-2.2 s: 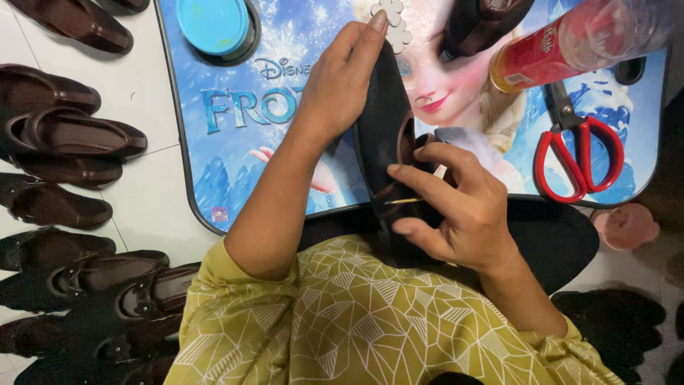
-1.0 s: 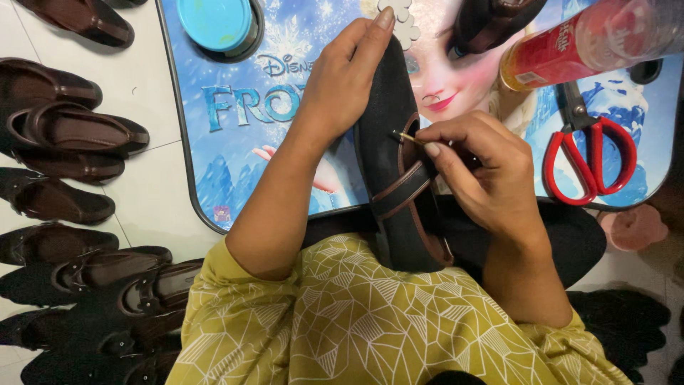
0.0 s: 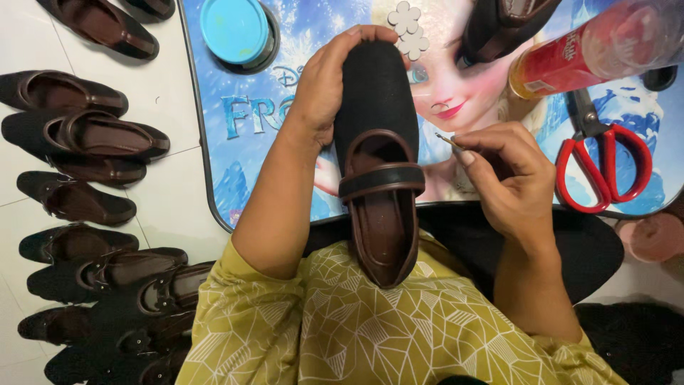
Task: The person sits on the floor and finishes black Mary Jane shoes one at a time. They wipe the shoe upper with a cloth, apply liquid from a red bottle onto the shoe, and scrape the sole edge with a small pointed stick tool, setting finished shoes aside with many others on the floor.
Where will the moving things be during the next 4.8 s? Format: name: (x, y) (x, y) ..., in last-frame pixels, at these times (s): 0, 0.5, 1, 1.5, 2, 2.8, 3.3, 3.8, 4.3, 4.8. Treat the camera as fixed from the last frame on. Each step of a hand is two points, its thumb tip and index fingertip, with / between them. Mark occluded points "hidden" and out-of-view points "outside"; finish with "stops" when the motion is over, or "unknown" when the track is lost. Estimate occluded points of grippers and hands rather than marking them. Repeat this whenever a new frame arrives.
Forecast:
black Mary Jane shoe with brown trim: (378, 163) (372, 166) (372, 164) (376, 154) (393, 148) (414, 137) (422, 138) (418, 139) (408, 175) (400, 168)
small pale grey cloth: (483, 151) (483, 151) (483, 151) (477, 158) (467, 152) (430, 204) (462, 191) (493, 179) (411, 176) (475, 123)
thin pointed stick tool: (453, 143) (426, 146) (444, 193) (488, 171) (533, 149) stops
left hand: (351, 31)/(392, 39) (338, 22)/(364, 41) (336, 23)/(361, 37) (346, 10)/(377, 31) (349, 27)/(342, 26) (377, 218)/(415, 219) (362, 202)/(379, 220) (381, 224)/(366, 163) (377, 245)/(367, 181) (364, 235)/(358, 180)
right hand: (464, 155)/(462, 140) (435, 161)/(435, 145) (446, 199)/(443, 188) (496, 178)/(490, 169) (464, 168)/(475, 144) (421, 253)/(406, 210) (439, 258)/(409, 233) (488, 190)/(501, 172) (433, 171)/(430, 152) (450, 127)/(453, 110)

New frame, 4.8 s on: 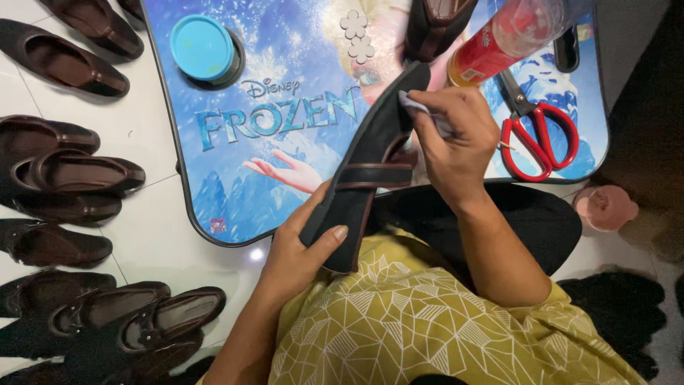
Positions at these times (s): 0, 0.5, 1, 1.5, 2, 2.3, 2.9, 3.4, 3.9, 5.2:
black Mary Jane shoe with brown trim: (369, 166) (364, 160) (348, 143) (335, 156) (337, 153) (253, 167) (168, 182) (124, 116) (85, 43) (85, 43)
black Mary Jane shoe with brown trim: hidden hidden hidden (187, 189) (187, 189) (187, 189) (187, 189) (187, 189) (187, 189) (189, 169)
small pale grey cloth: (425, 112) (420, 139) (398, 147) (368, 112) (381, 160) (401, 171) (275, 207) (360, 139) (367, 154) (367, 157)
left hand: (344, 232)/(332, 182) (321, 217)/(325, 191) (283, 202)/(335, 197) (291, 219)/(348, 204) (296, 214)/(351, 202) (241, 224)/(319, 187) (234, 200)/(245, 173) (161, 130)/(168, 125) (114, 58)/(142, 62) (204, 152)/(196, 161)
right hand: (407, 122)/(405, 105) (420, 140)/(416, 129) (389, 159)/(385, 146) (381, 103)/(374, 91) (386, 156)/(382, 147) (408, 153)/(405, 144) (294, 192)/(284, 193) (367, 132)/(364, 122) (379, 145)/(376, 133) (378, 144)/(372, 134)

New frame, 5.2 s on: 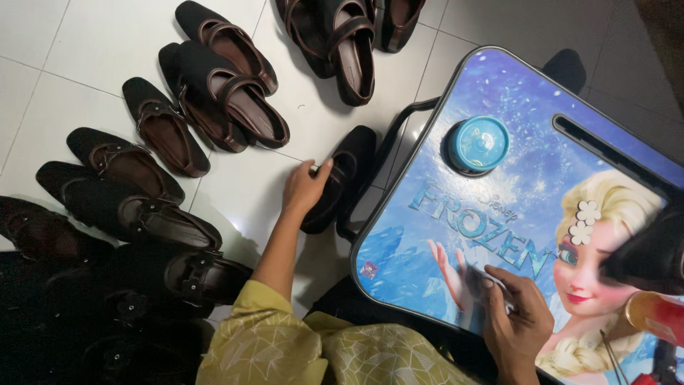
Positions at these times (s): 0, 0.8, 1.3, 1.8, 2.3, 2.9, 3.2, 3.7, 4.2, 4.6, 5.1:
black Mary Jane shoe with brown trim: (339, 179) (305, 170) (495, 304) (492, 344) (486, 329) (510, 305) (507, 300) (511, 296) (477, 271) (472, 267) (465, 267)
small pale grey cloth: (483, 289) (499, 320) (557, 374) (580, 346) (667, 384) outside outside outside outside (562, 339) (495, 327)
red-labelled bottle with yellow cap: (658, 318) (658, 318) (658, 318) (658, 318) (658, 318) outside outside (681, 348) outside stops
left hand: (333, 158)/(314, 155) (284, 196)/(294, 176) (416, 286)/(429, 279) (432, 331)/(435, 317) (428, 313)/(433, 282) (465, 260)/(457, 229) (456, 246)/(458, 213) (492, 333)/(486, 297) (515, 316)/(497, 299) (511, 283)/(485, 294) (504, 276)/(477, 292)
right hand: (493, 282)/(495, 271) (529, 311)/(517, 300) (551, 360)/(568, 354) (551, 335)/(574, 338) (681, 376)/outside outside outside outside outside (552, 330)/(578, 322) (500, 323)/(524, 318)

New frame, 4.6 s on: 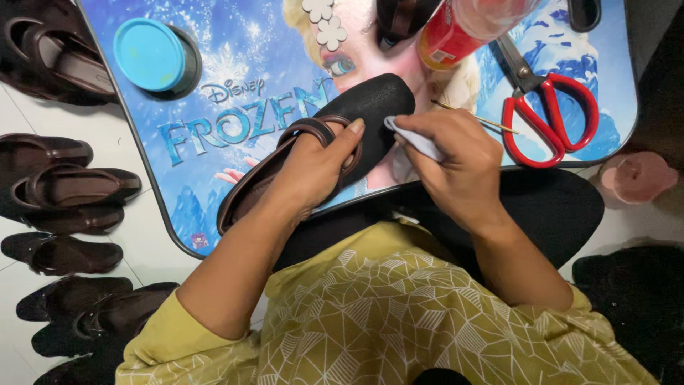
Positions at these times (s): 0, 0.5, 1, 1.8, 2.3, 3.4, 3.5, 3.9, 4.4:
black Mary Jane shoe with brown trim: (318, 144) (318, 148) (317, 145) (313, 127) (326, 151) (351, 195) (356, 197) (347, 196) (314, 202)
small pale grey cloth: (415, 139) (370, 177) (419, 144) (385, 120) (381, 117) (511, 136) (452, 154) (501, 121) (462, 151)
left hand: (361, 125)/(351, 154) (356, 124)/(347, 159) (348, 120)/(339, 154) (333, 92)/(333, 124) (334, 125)/(363, 136) (407, 193)/(414, 178) (409, 204)/(415, 184) (405, 205)/(408, 176) (291, 224)/(318, 197)
right hand: (407, 137)/(409, 114) (380, 167)/(379, 150) (416, 141)/(421, 126) (374, 139)/(368, 121) (392, 118)/(391, 97) (480, 130)/(481, 120) (435, 158)/(432, 141) (487, 111)/(490, 104) (453, 152)/(461, 133)

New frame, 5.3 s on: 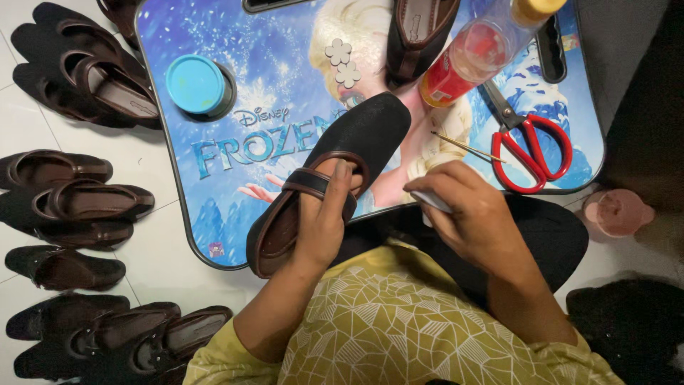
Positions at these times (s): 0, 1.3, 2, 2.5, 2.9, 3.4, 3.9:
black Mary Jane shoe with brown trim: (329, 180) (311, 163) (307, 164) (308, 160) (319, 147) (315, 149) (313, 161)
small pale grey cloth: (430, 203) (383, 188) (399, 191) (359, 254) (370, 172) (340, 218) (409, 168)
left hand: (340, 171)/(359, 165) (344, 132)/(345, 155) (235, 215)/(195, 179) (281, 232)/(252, 185) (265, 205)/(299, 175) (251, 203)/(296, 180) (310, 241)/(260, 184)
right hand: (421, 204)/(412, 185) (387, 189)/(374, 176) (392, 178)/(387, 166) (357, 248)/(341, 240) (363, 171)/(359, 158) (343, 218)/(327, 207) (409, 151)/(412, 146)

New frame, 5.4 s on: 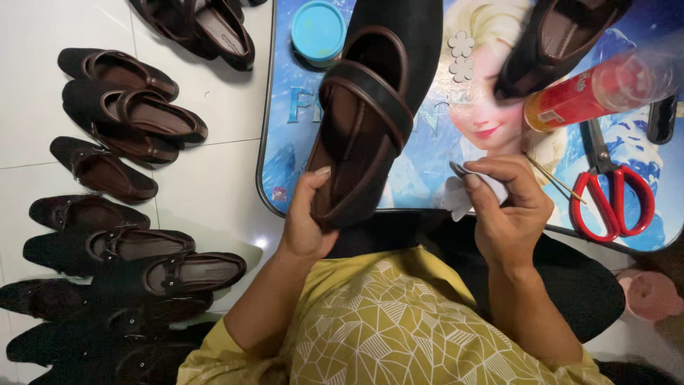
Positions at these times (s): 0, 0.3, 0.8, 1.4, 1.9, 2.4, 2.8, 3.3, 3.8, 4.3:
black Mary Jane shoe with brown trim: (369, 107) (385, 122) (367, 192) (150, 63) (147, 45) (191, 73) (190, 73) outside outside outside
small pale grey cloth: (472, 190) (397, 230) (462, 167) (446, 163) (463, 169) (468, 173) (469, 175) (471, 189) (483, 190) (481, 189)
left hand: (322, 170)/(345, 133) (336, 178)/(384, 176) (340, 217)/(379, 235) (195, 142)/(182, 109) (195, 75)/(159, 68) (222, 90)/(190, 95) (231, 82)/(211, 79) outside outside outside
right hand: (463, 180)/(466, 169) (403, 217)/(406, 211) (455, 149)/(468, 153) (455, 143)/(459, 138) (466, 150)/(469, 145) (473, 154)/(477, 151) (474, 156)/(477, 152) (479, 171)/(482, 165) (424, 211)/(425, 200) (407, 213)/(407, 201)

